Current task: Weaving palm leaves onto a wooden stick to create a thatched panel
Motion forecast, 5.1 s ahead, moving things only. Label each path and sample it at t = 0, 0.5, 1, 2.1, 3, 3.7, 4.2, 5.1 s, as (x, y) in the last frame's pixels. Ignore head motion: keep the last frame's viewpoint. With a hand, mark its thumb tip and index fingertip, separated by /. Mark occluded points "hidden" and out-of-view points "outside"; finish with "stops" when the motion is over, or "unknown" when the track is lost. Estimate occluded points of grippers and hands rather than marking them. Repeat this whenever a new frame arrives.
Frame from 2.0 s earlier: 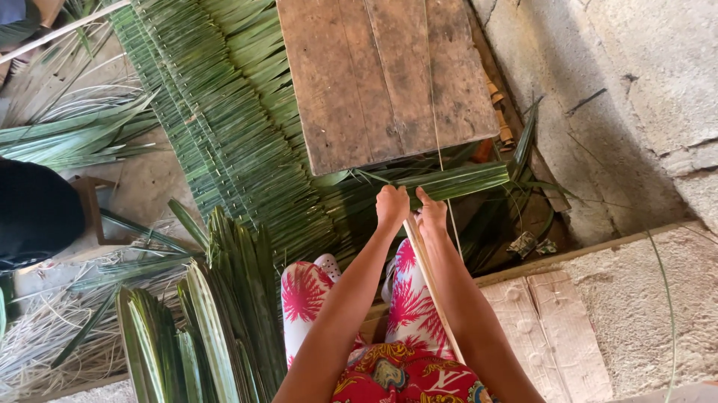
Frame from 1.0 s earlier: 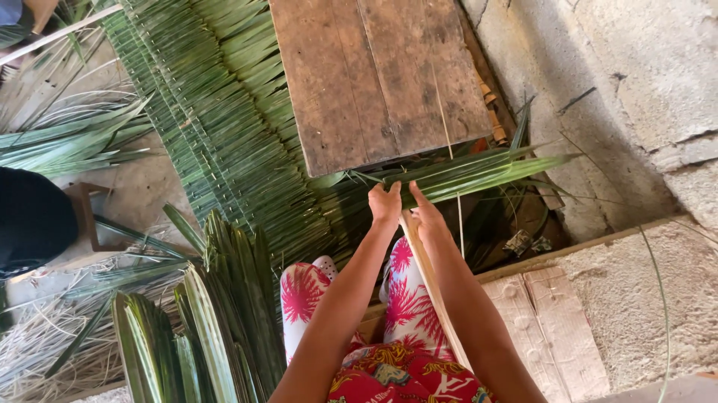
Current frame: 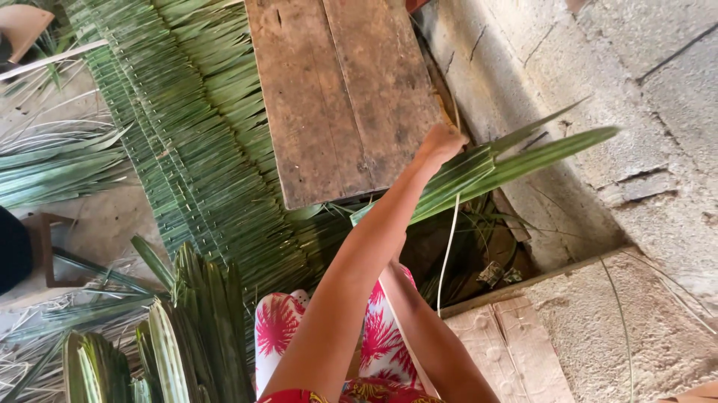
flat pale wooden stick: (404, 341) (416, 359) (416, 304) (453, 259) (446, 256) (446, 260) (444, 269) (432, 301)
folded green palm leaf: (454, 185) (477, 162) (445, 179) (467, 168) (463, 182) (468, 193) (464, 201) (437, 202)
long thin binding strip: (457, 201) (512, 154) (345, 135) outside outside outside (46, 354) (282, 301)
left hand: (462, 139)/(463, 148) (529, 47)/(540, 48) outside outside outside/(245, 386) (222, 371)/(210, 358) (366, 191)/(364, 185) (354, 235)/(354, 226)
right hand: (400, 211)/(396, 222) (388, 209)/(389, 216) (391, 199)/(397, 205) (425, 168)/(428, 166) (420, 180)/(425, 181) (424, 187)/(426, 191) (422, 196)/(423, 204) (394, 196)/(407, 204)

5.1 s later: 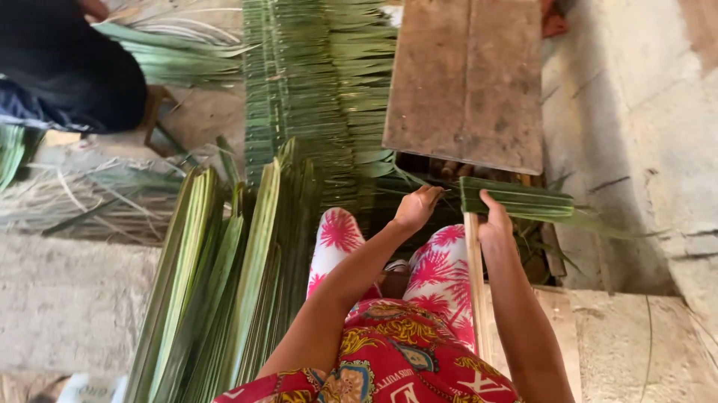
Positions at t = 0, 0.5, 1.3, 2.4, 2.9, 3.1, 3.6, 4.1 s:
long thin binding strip: (432, 191) (396, 194) (397, 184) (400, 184) (395, 183) (395, 182) (397, 197) (400, 206)
left hand: (442, 196)/(444, 189) (458, 198)/(454, 200) (458, 198)/(454, 200) (454, 195)/(450, 197) (460, 197)/(456, 197) (463, 199)/(458, 199) stops

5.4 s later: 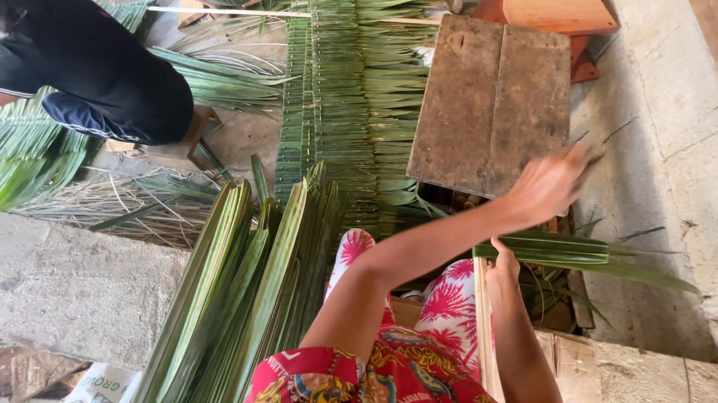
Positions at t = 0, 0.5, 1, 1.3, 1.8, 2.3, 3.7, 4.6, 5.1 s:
flat pale wooden stick: (485, 325) (481, 322) (478, 324) (475, 327) (475, 326) (475, 323) (470, 326) (470, 322) (465, 322)
folded green palm leaf: (545, 249) (538, 247) (532, 252) (527, 248) (522, 252) (520, 252) (508, 247) (526, 246) (524, 251)
long thin binding strip: (578, 143) (497, 75) (491, 123) (475, 131) (465, 159) (477, 166) (466, 160) (474, 162) (465, 168)
left hand: (587, 162)/(589, 155) (492, 43)/(491, 24) (468, 173)/(457, 187) (438, 218)/(437, 209) (459, 249)/(458, 243) (456, 247)/(456, 240) (456, 245)/(460, 248) (487, 221)/(483, 226) (483, 239)/(477, 238)
right hand: (496, 238)/(496, 245) (486, 228)/(497, 247) (476, 245)/(484, 229) (478, 232)/(483, 242) (481, 234)/(481, 240) (483, 234)/(483, 240) (475, 231)/(474, 238) (484, 242)/(479, 252) (457, 259)/(472, 239)

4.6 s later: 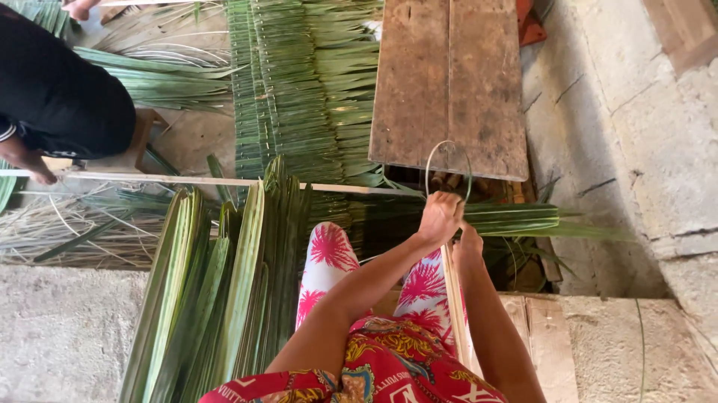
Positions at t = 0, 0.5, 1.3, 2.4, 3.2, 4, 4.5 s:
flat pale wooden stick: (457, 300) (452, 300) (446, 290) (448, 302) (450, 302) stops
folded green palm leaf: (505, 219) (503, 224) (495, 225) (489, 222) (493, 223) (495, 221) (500, 219)
long thin binding strip: (445, 141) (437, 148) (435, 102) (506, 103) (486, 95) (462, 89) (466, 123)
left hand: (463, 200)/(460, 206) (462, 218)/(456, 217) (465, 205)/(460, 206) (505, 120)/(509, 110) (486, 73)/(496, 71) (457, 69)/(468, 72) (450, 192)/(448, 195)
right hand: (464, 220)/(460, 230) (439, 239)/(452, 218) (448, 243)/(452, 223) (451, 217)/(450, 221) (452, 218)/(453, 219) (454, 217)/(455, 223) (453, 208)/(458, 221)

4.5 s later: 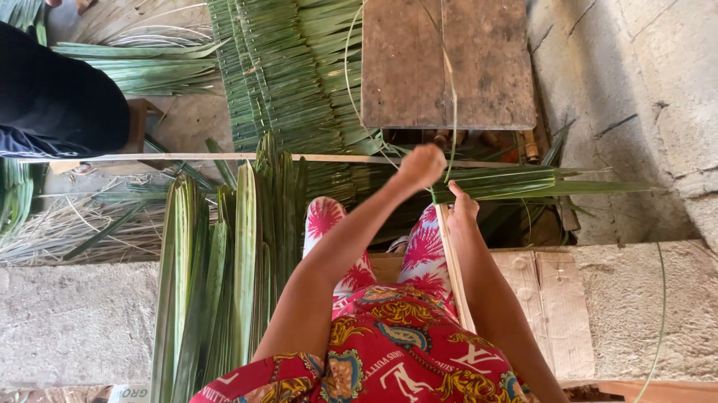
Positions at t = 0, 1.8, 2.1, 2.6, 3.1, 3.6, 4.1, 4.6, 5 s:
flat pale wooden stick: (453, 269) (449, 278) (445, 276) (445, 282) (444, 281) (446, 283) (432, 268) (436, 263) (440, 266)
folded green palm leaf: (497, 184) (490, 192) (484, 190) (496, 191) (497, 191) (494, 191) (471, 195) (477, 194) (478, 194)
long thin binding strip: (452, 84) (466, 50) (471, 71) (501, 119) (495, 127) (482, 119) (592, 242) (506, 147) (488, 159)
left hand: (440, 161)/(439, 164) outside (451, 136)/(446, 140) (459, 191)/(453, 178) (454, 193)/(450, 183) (432, 206)/(441, 193) (479, 285)/(478, 276) (494, 306)/(509, 302) (532, 383)/(553, 384)
right hand: (446, 177)/(453, 190) (440, 184)/(448, 197) (437, 185)/(446, 196) (443, 200)/(455, 202) (444, 201)/(454, 200) (440, 195)/(451, 199) (422, 203)/(428, 193) (437, 191)/(437, 195) (441, 189)/(439, 195)

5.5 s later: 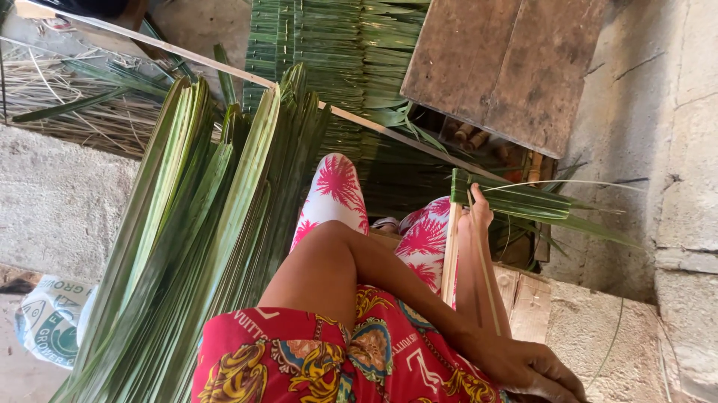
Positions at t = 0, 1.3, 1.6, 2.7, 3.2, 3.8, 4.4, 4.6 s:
flat pale wooden stick: (451, 257) (466, 263) (461, 265) (476, 289) (470, 259) (424, 278) stops
folded green palm leaf: (515, 199) (535, 184) (523, 190) (552, 167) (531, 167) stops
long thin binding strip: (567, 181) (593, 151) (585, 159) (604, 126) (600, 108) (556, 123) stops
left hand: (565, 402)/outside (361, 227)/(366, 223) (364, 231)/(366, 228) (308, 232)/(314, 226) (302, 241)/(306, 234) (267, 224)/(253, 215) (235, 214)/(222, 209) (260, 215)/(240, 206)
right hand: (478, 184)/(475, 190) (498, 155)/(495, 172) (499, 170)/(490, 188) (489, 178)/(520, 165) (475, 169)/(494, 160) (514, 205)/(521, 197) (469, 210)/(468, 199) (466, 215)/(466, 204)

